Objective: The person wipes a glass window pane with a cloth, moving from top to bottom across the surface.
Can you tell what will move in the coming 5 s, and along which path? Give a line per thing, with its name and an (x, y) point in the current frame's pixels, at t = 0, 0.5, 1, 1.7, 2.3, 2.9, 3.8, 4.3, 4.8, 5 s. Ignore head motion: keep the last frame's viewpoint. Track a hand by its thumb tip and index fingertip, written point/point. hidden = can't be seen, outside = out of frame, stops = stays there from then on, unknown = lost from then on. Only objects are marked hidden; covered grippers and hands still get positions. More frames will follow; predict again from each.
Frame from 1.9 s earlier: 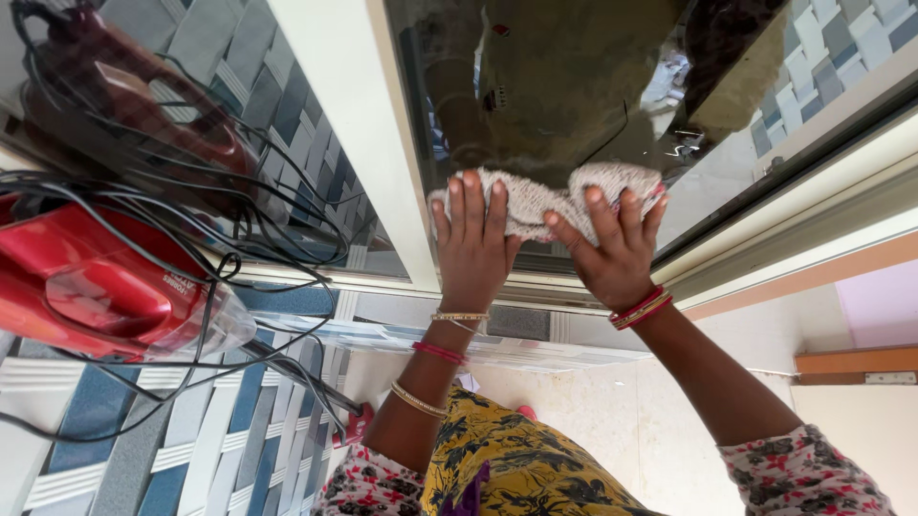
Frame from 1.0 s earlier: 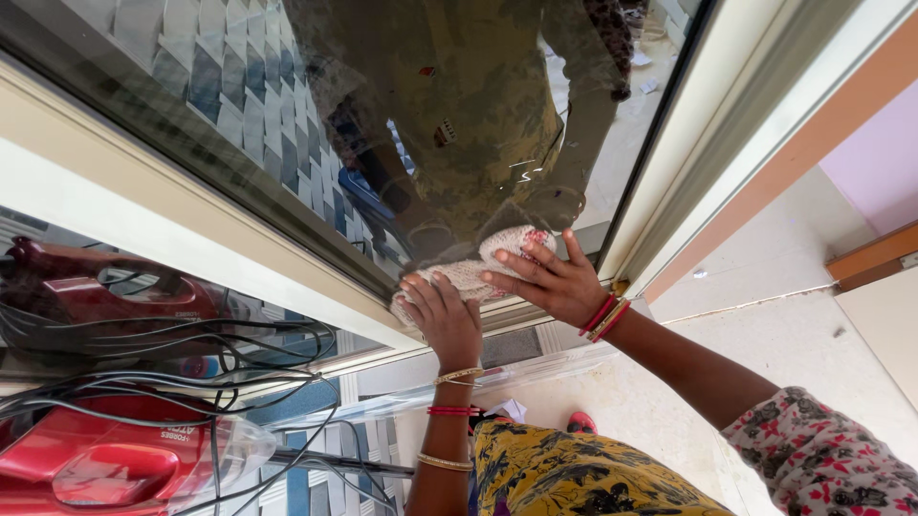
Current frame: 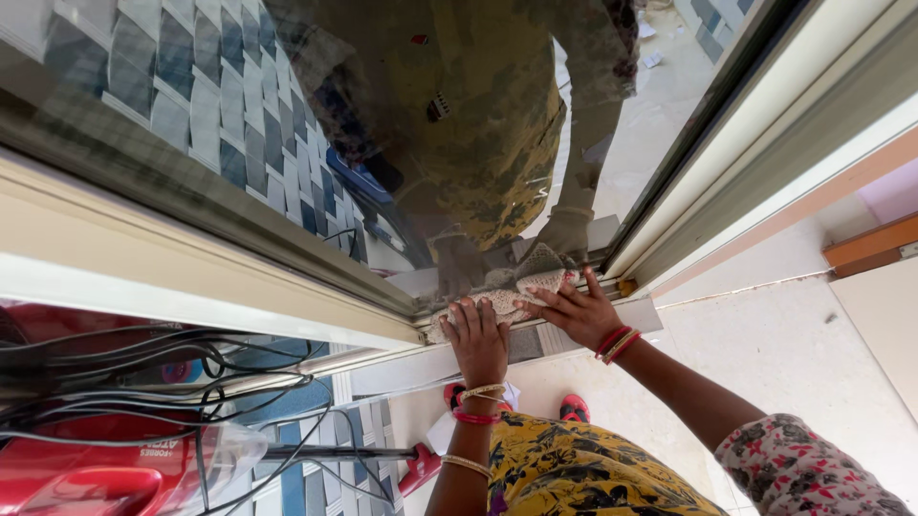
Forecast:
beige knitted cloth with red patch: (505, 302) (509, 210) (513, 239) (533, 279) (552, 61) (553, 298) (590, 170) (658, 92) outside outside
left hand: (504, 322)/(483, 300) (503, 235)/(466, 195) (504, 261)/(473, 228) (520, 296)/(518, 269) (516, 119)/(471, 25) (542, 318)/(534, 291) (586, 191)/(599, 172) (649, 115)/(680, 75) outside outside
right hand: (549, 309)/(520, 304) (565, 215)/(536, 202) (555, 245)/(534, 236) (582, 286)/(556, 271) (630, 95)/(628, 21) (591, 308)/(571, 283) (639, 188)/(659, 145) (688, 133)/(727, 87) outside outside

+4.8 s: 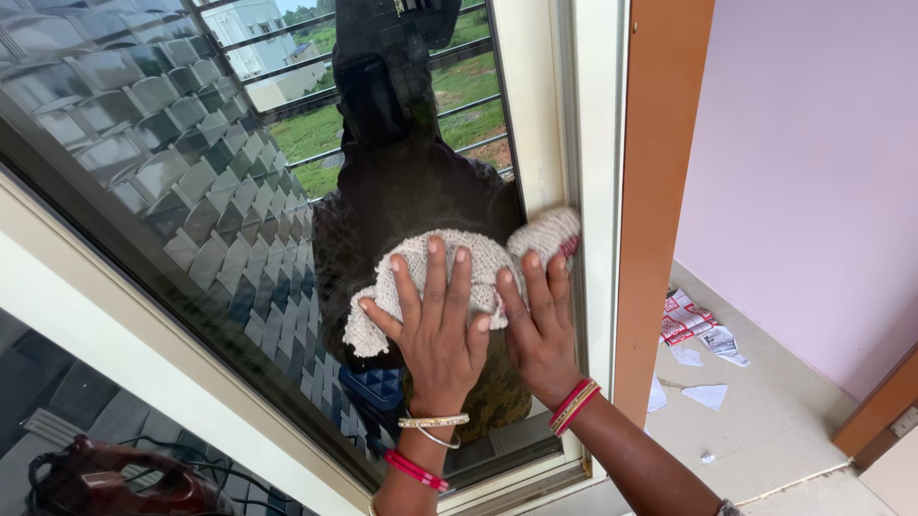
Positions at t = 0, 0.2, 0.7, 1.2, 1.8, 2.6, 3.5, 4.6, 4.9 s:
beige knitted cloth with red patch: (470, 275) (473, 257) (467, 230) (475, 319) (512, 470) (517, 464) (448, 309) (499, 499) (505, 512)
left hand: (482, 309)/(461, 248) (479, 296)/(458, 233) (472, 266)/(439, 217) (479, 355)/(450, 311) (515, 494)/(502, 461) (527, 507)/(518, 464) (468, 350)/(441, 280) outside/(507, 490) outside/(513, 504)
right hand: (517, 304)/(503, 272) (494, 298)/(510, 240) (489, 251)/(505, 189) (496, 338)/(520, 282) (525, 487)/(543, 451) (537, 483)/(538, 448) (503, 288)/(495, 246) outside/(529, 480) outside/(530, 495)

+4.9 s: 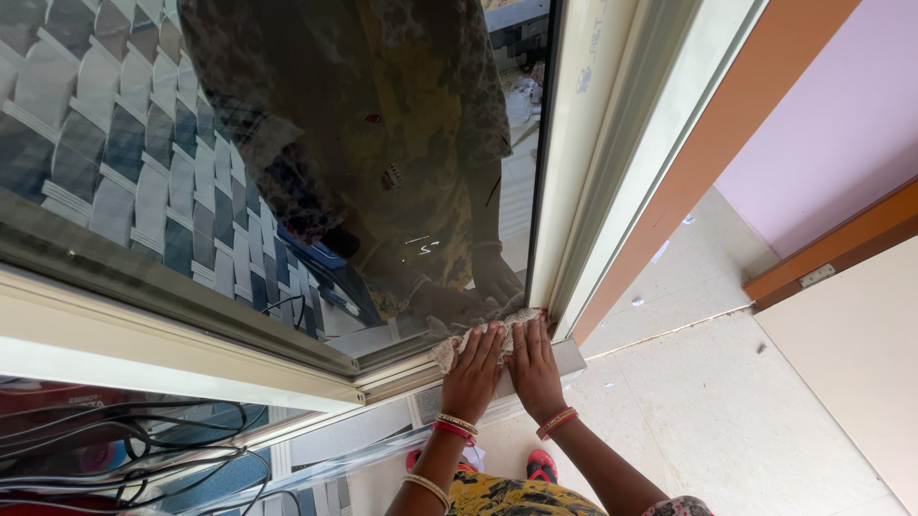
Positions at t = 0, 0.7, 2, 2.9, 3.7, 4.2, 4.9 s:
beige knitted cloth with red patch: (492, 337) (511, 333) (583, 61) (556, 195) (522, 323) (496, 346) (428, 362)
left hand: (502, 362)/(500, 330) (508, 352)/(514, 326) (565, 150)/(574, 58) (563, 248)/(568, 193) (516, 347)/(535, 322) (492, 365)/(502, 340) (455, 388)/(429, 356)
right hand: (507, 355)/(517, 322) (542, 358)/(539, 322) (642, 71)/outside (588, 221)/(611, 171) (561, 347)/(550, 321) (531, 368)/(516, 343) (467, 367)/(435, 355)

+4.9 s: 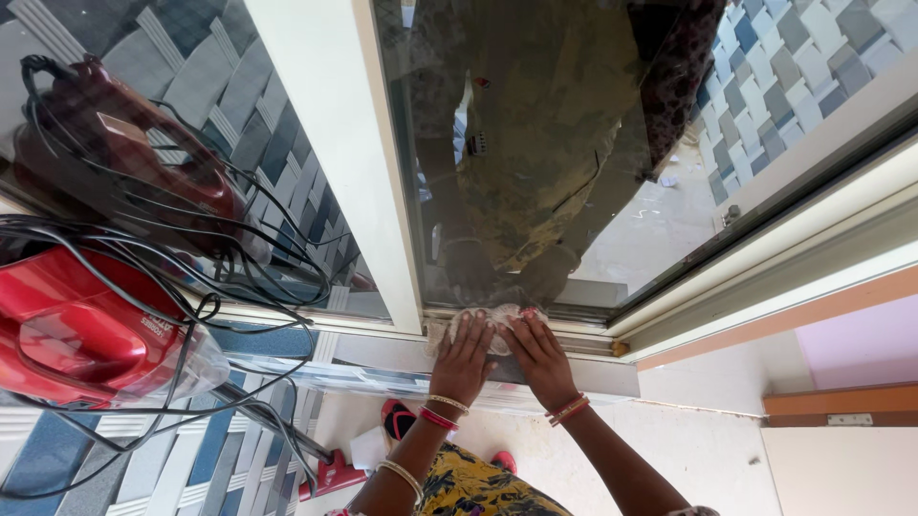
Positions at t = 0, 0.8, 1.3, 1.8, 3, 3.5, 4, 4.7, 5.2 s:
beige knitted cloth with red patch: (488, 328) (519, 331) (487, 323) (571, 332) (402, 341) (385, 351) (362, 312) (383, 358) (334, 246)
left hand: (496, 363)/(489, 324) (517, 365)/(507, 321) (497, 352)/(471, 311) (570, 360)/(571, 323) (412, 402)/(374, 352) (412, 369)/(382, 349) (392, 327)/(328, 315) (422, 367)/(380, 355) (395, 285)/(325, 261)
right hand: (522, 351)/(504, 325) (551, 353)/(547, 321) (516, 347)/(502, 319) (606, 354)/(599, 326) (447, 365)/(411, 335) (401, 372)/(373, 356) (400, 311)/(360, 299) (400, 370)/(367, 363) (382, 261)/(315, 227)

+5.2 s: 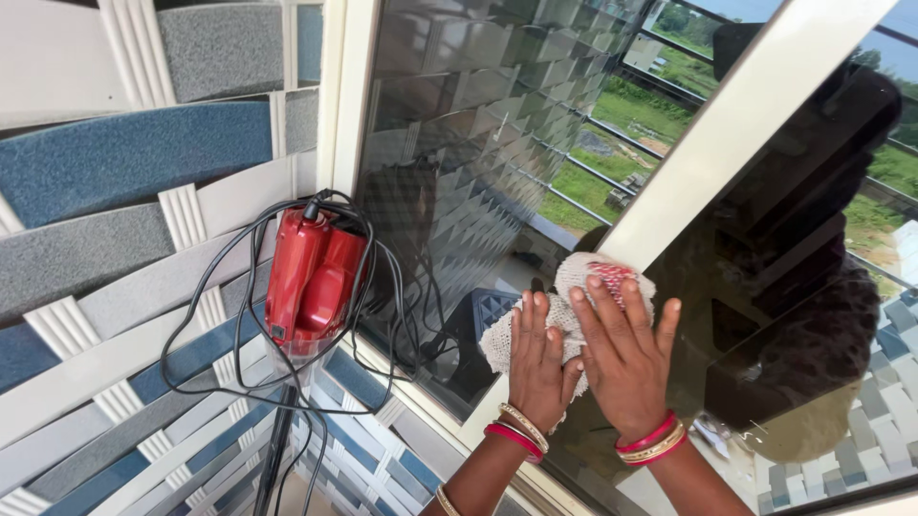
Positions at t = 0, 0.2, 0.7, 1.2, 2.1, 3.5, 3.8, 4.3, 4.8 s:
beige knitted cloth with red patch: (565, 318) (576, 327) (624, 273) (663, 238) (631, 258) (546, 348) (571, 311) (517, 269) (536, 216)
left hand: (578, 361)/(555, 323) (585, 359)/(566, 312) (636, 310)/(626, 247) (665, 283)/(657, 222) (637, 299)/(639, 248) (545, 388)/(546, 351) (561, 362)/(572, 317) (517, 290)/(524, 251) (532, 235)/(537, 189)
right hand: (585, 341)/(576, 302) (588, 346)/(583, 299) (644, 278)/(656, 224) (689, 245)/(713, 192) (653, 266)/(675, 224) (552, 366)/(569, 338) (586, 338)/(601, 311) (513, 282)/(546, 252) (538, 242)/(584, 197)

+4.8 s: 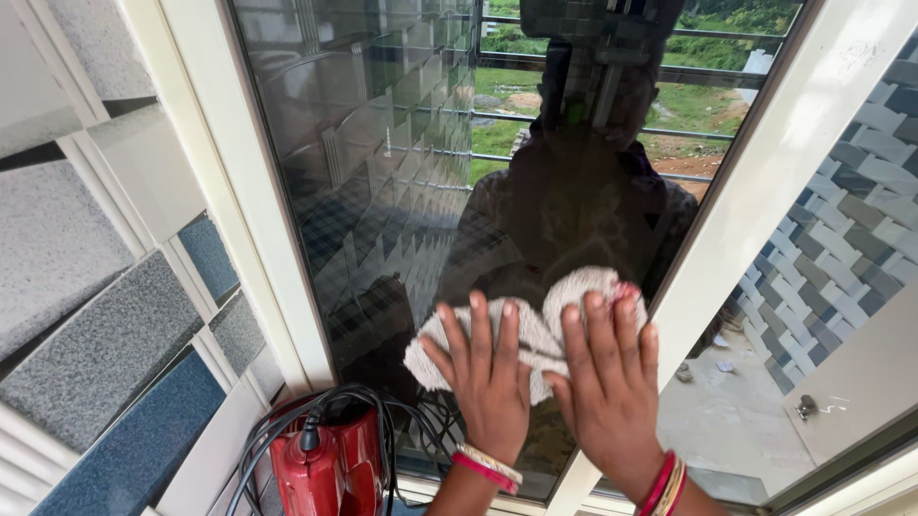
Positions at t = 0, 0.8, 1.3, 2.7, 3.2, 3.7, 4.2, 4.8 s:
beige knitted cloth with red patch: (528, 338) (545, 280) (543, 277) (458, 269) (437, 337) (411, 277) (388, 222) (364, 225)
left hand: (528, 351)/(511, 308) (557, 312)/(547, 259) (558, 307)/(545, 244) (474, 288)/(450, 225) (458, 352)/(445, 298) (420, 300)/(365, 230) (389, 232)/(330, 151) (360, 227)/(300, 149)
right hand: (548, 369)/(572, 308) (575, 304)/(602, 239) (568, 294)/(587, 228) (500, 294)/(493, 230) (476, 373)/(465, 318) (454, 323)/(437, 264) (429, 279)/(423, 207) (408, 274)/(393, 205)

